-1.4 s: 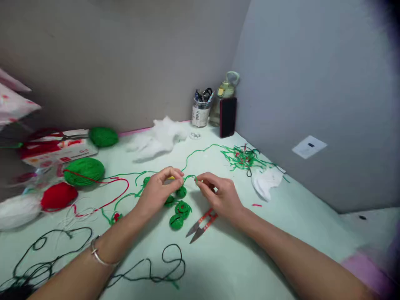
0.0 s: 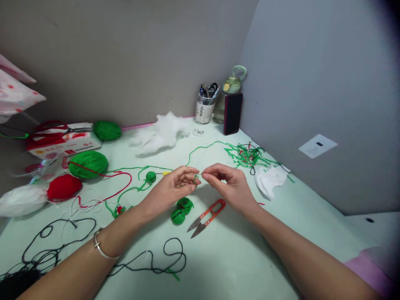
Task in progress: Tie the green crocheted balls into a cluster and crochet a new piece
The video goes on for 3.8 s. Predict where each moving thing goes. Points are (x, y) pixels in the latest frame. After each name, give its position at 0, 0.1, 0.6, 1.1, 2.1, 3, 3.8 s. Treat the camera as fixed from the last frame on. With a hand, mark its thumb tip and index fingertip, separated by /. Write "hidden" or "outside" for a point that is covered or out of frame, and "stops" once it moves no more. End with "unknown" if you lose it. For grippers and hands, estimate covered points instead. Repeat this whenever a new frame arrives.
green crocheted ball cluster with red and white trim: (182, 209) (182, 209) (182, 209) (182, 209) (185, 175) (185, 178) (190, 185)
thin metal yarn needle: hidden (202, 175) (217, 166) (222, 153) hidden hidden hidden
left hand: (197, 186)/(200, 174) (198, 186)/(200, 176) (199, 191)/(199, 187) (171, 199)/(180, 193) (187, 177)/(187, 186) (186, 173)/(170, 187) (185, 192)/(183, 201)
right hand: (204, 175)/(203, 179) (205, 173)/(207, 177) (223, 160)/(224, 165) (221, 157)/(221, 163) (201, 178)/(201, 173) (196, 189)/(193, 186) (203, 181)/(193, 178)

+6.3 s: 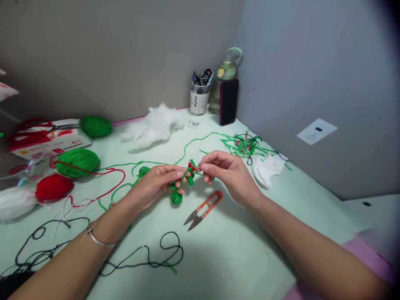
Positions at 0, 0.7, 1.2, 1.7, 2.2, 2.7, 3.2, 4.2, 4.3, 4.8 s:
right hand: (200, 166)/(201, 167) (195, 172)/(194, 174) (195, 173)/(193, 175) (195, 174)/(190, 177) (194, 178)/(195, 185) (203, 172)/(204, 181) (209, 169)/(213, 177) (204, 175)/(207, 183) stops

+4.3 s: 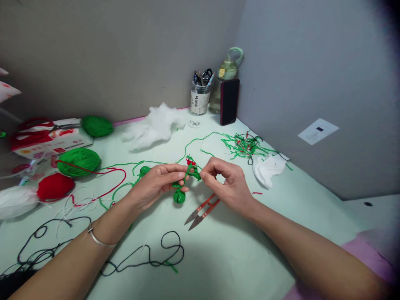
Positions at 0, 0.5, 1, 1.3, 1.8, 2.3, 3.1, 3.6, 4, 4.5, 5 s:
green crocheted ball cluster with red and white trim: (186, 179) (186, 179) (187, 180) (187, 180) (185, 181) (186, 181) (190, 196) (189, 209) (189, 197) (180, 179) (177, 179)
small green crocheted ball with yarn tail: (209, 177) (209, 177) (209, 177) (209, 177) (209, 177) (207, 180) (204, 184) (201, 205) (195, 200) (177, 183) (175, 182)
thin metal yarn needle: hidden hidden hidden hidden hidden hidden hidden (212, 156) (207, 149) (207, 147) (212, 150)
left hand: (186, 175)/(190, 171) (186, 176)/(190, 172) (186, 176)/(190, 172) (187, 176)/(191, 173) (193, 180)/(193, 174) (189, 173)/(189, 172) (195, 184)/(193, 190) (199, 195)/(193, 200) (197, 206)/(198, 191) (184, 167)/(189, 157) (182, 162)/(181, 167)
right hand: (206, 174)/(208, 183) (205, 175)/(209, 183) (204, 174)/(208, 184) (204, 175)/(208, 185) (195, 177)/(196, 186) (194, 175)/(197, 184) (196, 173)/(199, 178) (211, 152)/(216, 161) (214, 151)/(213, 150) stops

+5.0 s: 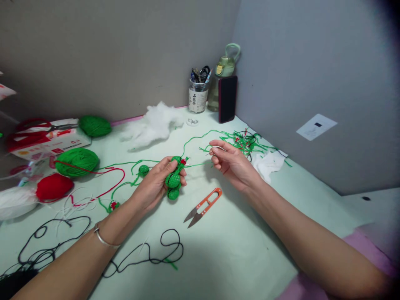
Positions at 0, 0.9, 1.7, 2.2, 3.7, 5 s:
green crocheted ball cluster with red and white trim: (175, 177) (187, 178) stops
small green crocheted ball with yarn tail: (173, 180) (182, 164) (183, 166) (184, 167) (186, 168) (187, 170)
thin metal yarn needle: (209, 148) (199, 160) (197, 165) (197, 165) (194, 168) hidden
left hand: (180, 160)/(179, 166) (182, 167)/(186, 158) (184, 169)/(187, 164) (185, 169)/(187, 165) (184, 169)/(191, 163) (188, 170)/(188, 164)
right hand: (211, 149)/(212, 145) (205, 155)/(207, 152) (202, 158)/(205, 158) (201, 161)/(203, 160) (196, 168)/(193, 172) (198, 168)/(193, 171)

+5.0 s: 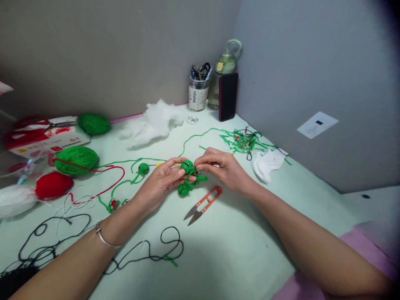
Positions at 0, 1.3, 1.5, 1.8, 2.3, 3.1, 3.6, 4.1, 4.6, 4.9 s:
green crocheted ball cluster with red and white trim: (189, 177) (189, 186) (190, 186) (194, 191) (186, 178) (185, 175) (185, 173) (186, 176) stops
small green crocheted ball with yarn tail: (187, 167) (191, 176) (192, 177) (194, 183) (186, 169) (184, 165) (185, 167) (185, 169) stops
thin metal yarn needle: hidden hidden (207, 158) hidden hidden (195, 168) hidden hidden hidden hidden
left hand: (188, 168)/(188, 162) (193, 173)/(195, 175) (194, 175)/(195, 176) (197, 181)/(197, 183) (188, 168)/(188, 171) (185, 166)/(186, 166) (188, 170)/(185, 161) (188, 170)/(189, 164) (188, 169)/(191, 165) (190, 171)/(189, 169)
right hand: (198, 166)/(193, 168) (195, 167)/(196, 173) (209, 147)/(211, 151) (207, 152)/(212, 158) (207, 151)/(201, 153) (199, 169)/(195, 172) (196, 168)/(196, 172) (194, 170)/(194, 174) (196, 171)/(194, 173) (192, 168)/(196, 170)

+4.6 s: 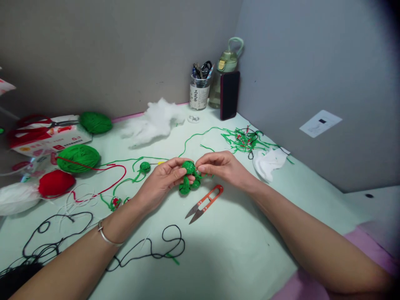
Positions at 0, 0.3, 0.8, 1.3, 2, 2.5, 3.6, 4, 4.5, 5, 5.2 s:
green crocheted ball cluster with red and white trim: (189, 177) (189, 176) (189, 175) (190, 176) (189, 183) (195, 184) (185, 174) stops
small green crocheted ball with yarn tail: (189, 168) (189, 168) (189, 168) (189, 170) (188, 173) (194, 179) (183, 166) (185, 169) stops
left hand: (189, 167)/(192, 164) (192, 170)/(190, 167) (189, 169)/(190, 161) (191, 170)/(192, 164) (196, 176)/(196, 170) (199, 181)/(201, 180) (189, 168)/(190, 162) (190, 172)/(189, 166) (191, 174)/(188, 166) (193, 175)/(190, 167) (192, 170)/(192, 166)
right hand: (198, 169)/(196, 172) (194, 166)/(197, 168) (201, 165)/(195, 166) (199, 169)/(197, 170) (196, 171)/(191, 176) (214, 143)/(219, 151) (202, 169)/(199, 174) (198, 169)/(194, 174) (192, 170)/(194, 173) stops

